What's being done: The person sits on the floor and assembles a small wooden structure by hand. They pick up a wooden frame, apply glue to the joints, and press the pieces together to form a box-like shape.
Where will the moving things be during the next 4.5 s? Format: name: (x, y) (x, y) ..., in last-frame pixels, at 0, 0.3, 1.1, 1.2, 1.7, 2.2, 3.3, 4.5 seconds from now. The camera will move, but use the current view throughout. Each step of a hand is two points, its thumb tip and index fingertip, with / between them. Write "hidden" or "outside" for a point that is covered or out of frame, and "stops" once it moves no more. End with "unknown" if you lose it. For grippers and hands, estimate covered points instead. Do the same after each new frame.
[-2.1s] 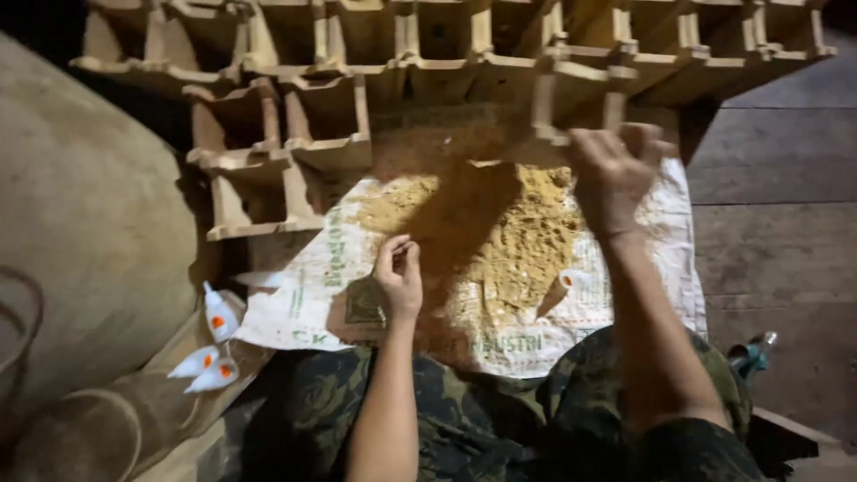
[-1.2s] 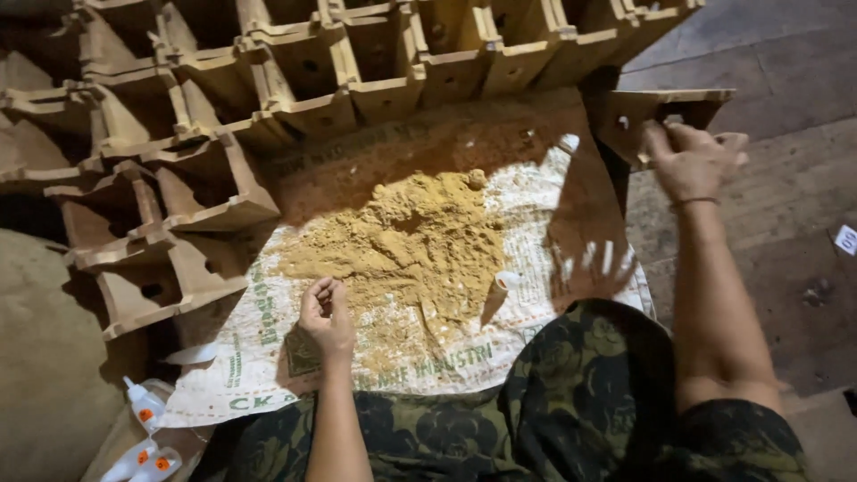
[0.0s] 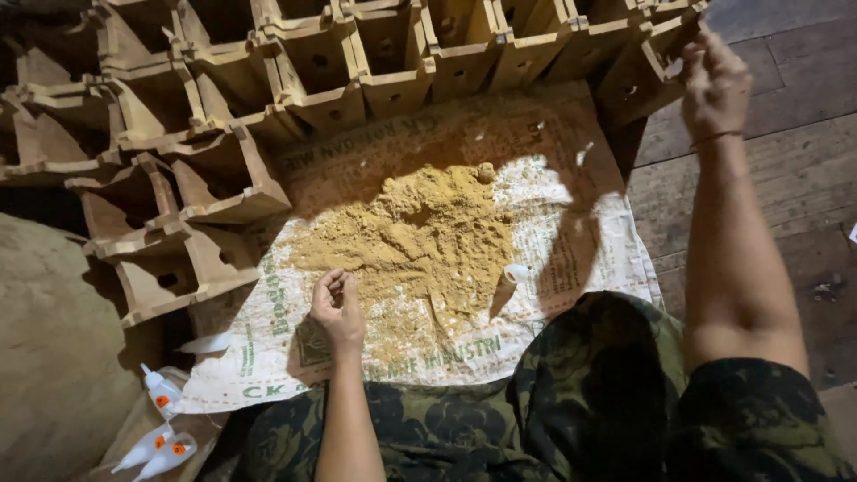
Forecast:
tapered wooden box frame: (652, 67) (659, 69) (659, 69) (661, 61) (657, 123) (670, 118) (410, 256) (410, 256)
tapered wooden box frame: (225, 177) (225, 177) (225, 177) (225, 177) (225, 177) (225, 177) (225, 177) (359, 296)
left hand: (350, 278)/(344, 271) (347, 277)/(342, 271) (339, 288)/(335, 278) (343, 285)/(340, 274) (347, 285)/(344, 275) (347, 285)/(344, 275) (348, 286)/(341, 273) (332, 333)/(315, 299)
right hand: (699, 53)/(681, 37) (723, 109)/(722, 79) (537, 87)/(523, 81) (625, 83)/(690, 35) (661, 176)/(665, 181) (665, 143)/(668, 128) (345, 187)/(323, 170) (365, 315)/(336, 295)

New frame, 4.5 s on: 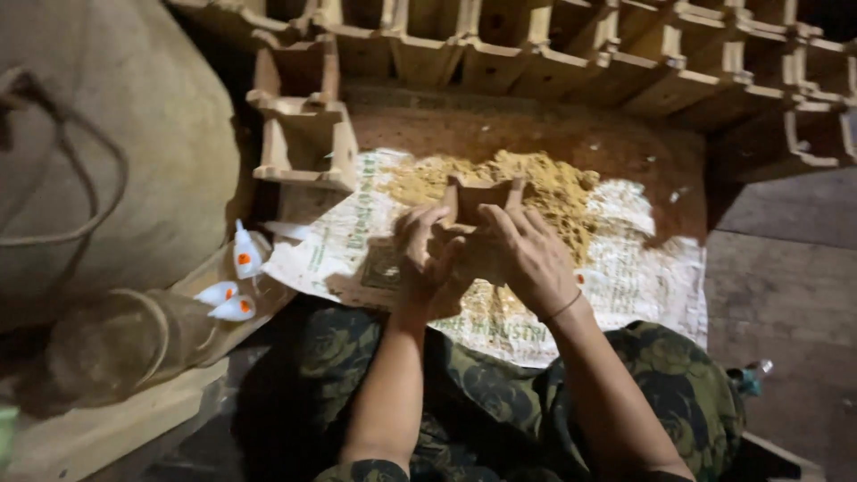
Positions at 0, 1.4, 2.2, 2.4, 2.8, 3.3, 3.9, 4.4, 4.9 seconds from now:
tapered wooden box frame: (479, 228) (458, 240) (470, 246) stops
left hand: (462, 244)/(446, 213) (434, 234)/(431, 240) (451, 243)/(442, 251) (454, 239)/(440, 255) (451, 239)/(441, 252) (451, 241)/(444, 247) (443, 244)/(440, 236) (446, 241)/(440, 247) (451, 238)/(438, 252)
right hand: (490, 242)/(480, 212) (538, 234)/(544, 233) (519, 243)/(530, 224) (529, 233)/(533, 222) (536, 240)/(538, 240) (518, 239)/(527, 228) (521, 228)/(527, 214) (543, 234)/(540, 234) (495, 251)/(508, 235)

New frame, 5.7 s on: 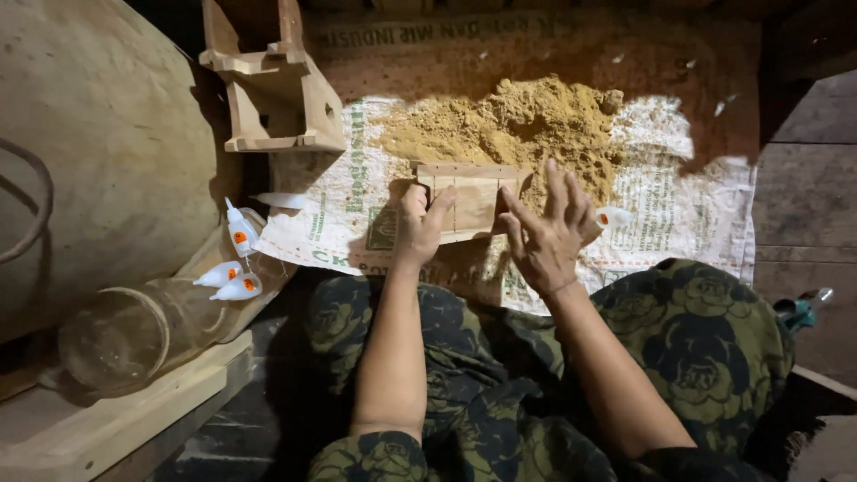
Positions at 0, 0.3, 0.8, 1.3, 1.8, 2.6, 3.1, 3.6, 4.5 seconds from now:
tapered wooden box frame: (469, 201) (469, 202) (474, 200) (470, 201) (472, 202) (469, 202) (473, 203) (481, 207) (492, 213)
left hand: (446, 198)/(444, 191) (447, 199)/(445, 191) (459, 220)/(442, 192) (453, 223)/(439, 193) (458, 220)/(436, 186) (455, 219)/(440, 189) (454, 224)/(441, 196) (451, 229)/(439, 203) (485, 232)/(468, 196)
right hand: (504, 210)/(508, 183) (496, 209)/(501, 180) (548, 178)/(553, 182) (507, 183)/(510, 175) (510, 203)/(515, 193) (491, 206)/(500, 180) (549, 174)/(544, 175) (566, 174)/(567, 181) (502, 225)/(502, 207)

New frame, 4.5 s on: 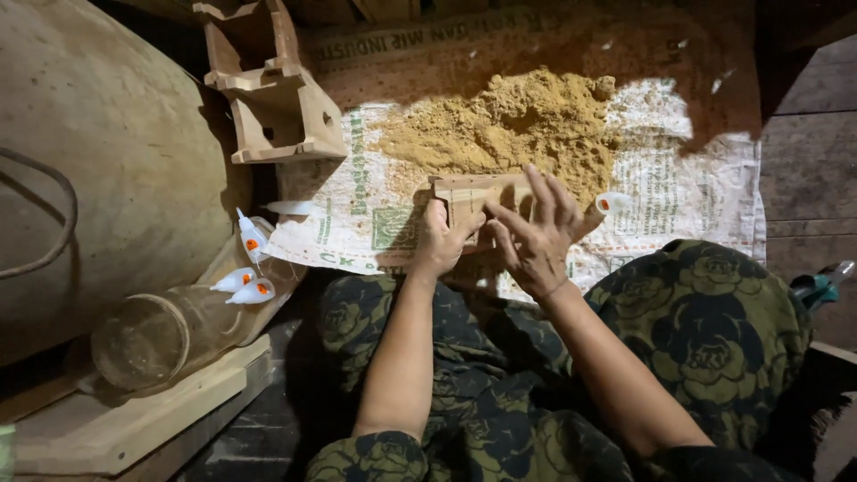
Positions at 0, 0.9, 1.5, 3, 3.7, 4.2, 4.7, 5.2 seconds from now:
left hand: (482, 226)/(464, 193) (478, 236)/(457, 205) (481, 239)/(457, 212) (478, 239)/(464, 209) (474, 239)/(456, 206) (476, 244)/(459, 213) stops
right hand: (494, 217)/(493, 199) (561, 150)/(559, 146) (542, 162)/(546, 177) (465, 224)/(465, 190) (481, 226)/(483, 196) (497, 219)/(506, 196) (502, 216)/(516, 187) (510, 219)/(522, 198)

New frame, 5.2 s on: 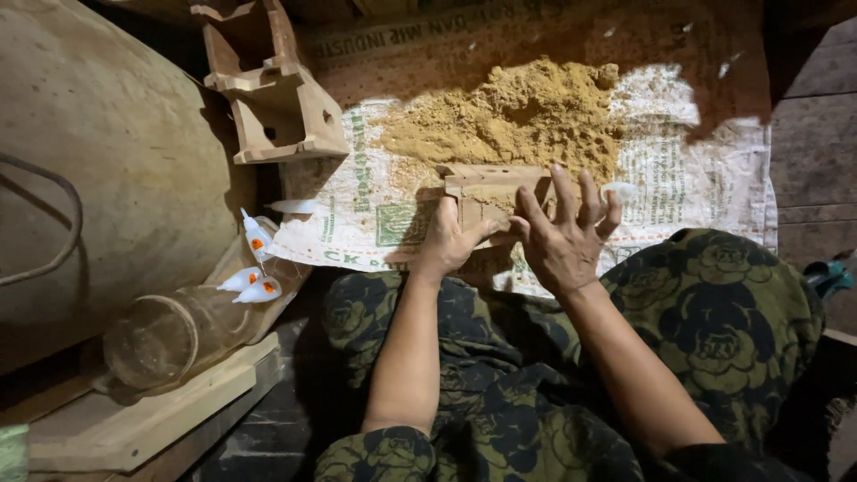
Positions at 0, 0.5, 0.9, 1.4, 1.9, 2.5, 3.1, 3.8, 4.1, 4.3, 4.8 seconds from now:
left hand: (482, 235)/(460, 201) (480, 233)/(458, 200) (478, 234)/(460, 203) (471, 230)/(460, 215) (492, 230)/(472, 212) (493, 239)/(469, 212) (482, 225)/(472, 211) (488, 228)/(473, 212) (490, 226)/(477, 213) (487, 227)/(474, 214) (485, 229)/(466, 223)
right hand: (510, 210)/(522, 189) (545, 209)/(556, 192) (556, 207)/(568, 197) (474, 207)/(478, 183) (531, 171)/(529, 168) (565, 180)/(553, 175) (453, 188)/(457, 180) (465, 219)/(466, 180) (449, 226)/(443, 190) (464, 218)/(461, 179) (467, 221)/(456, 188)

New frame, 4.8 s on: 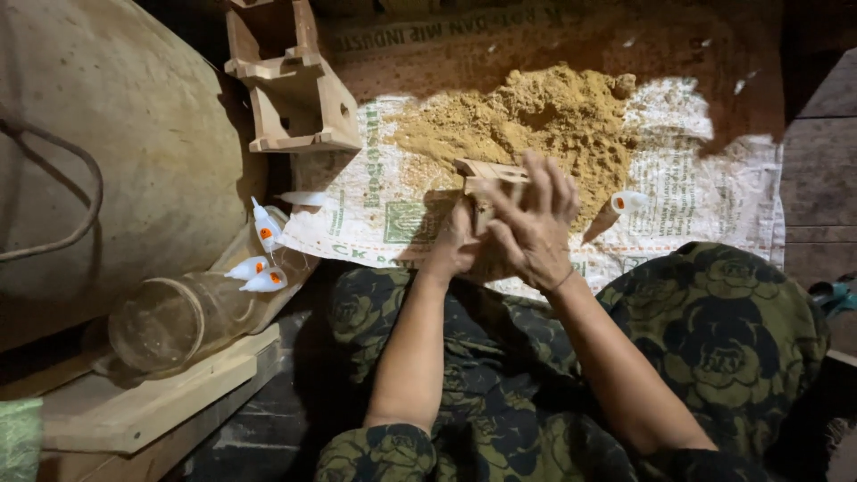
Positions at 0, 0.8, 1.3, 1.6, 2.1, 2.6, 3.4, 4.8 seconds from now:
tapered wooden box frame: (509, 202) (508, 200) (510, 200) (508, 201) (507, 206) (514, 236) (531, 248) (534, 257)
small white glue bottle: (627, 202) (627, 202) (627, 202) (627, 202) (627, 202) (628, 205) (563, 284) (617, 248)
left hand: (500, 231)/(481, 224) (501, 233)/(485, 212) (506, 239)/(475, 228) (501, 234)/(469, 227) (493, 208)/(497, 198) (509, 263)/(478, 245) (527, 279)/(502, 268) (542, 286)/(511, 254)
right hand: (484, 221)/(475, 188) (495, 213)/(486, 182) (521, 221)/(516, 192) (517, 218)/(509, 192) (484, 225)/(479, 204) (606, 212)/(644, 187) (559, 294)/(560, 274) (605, 253)/(619, 236)

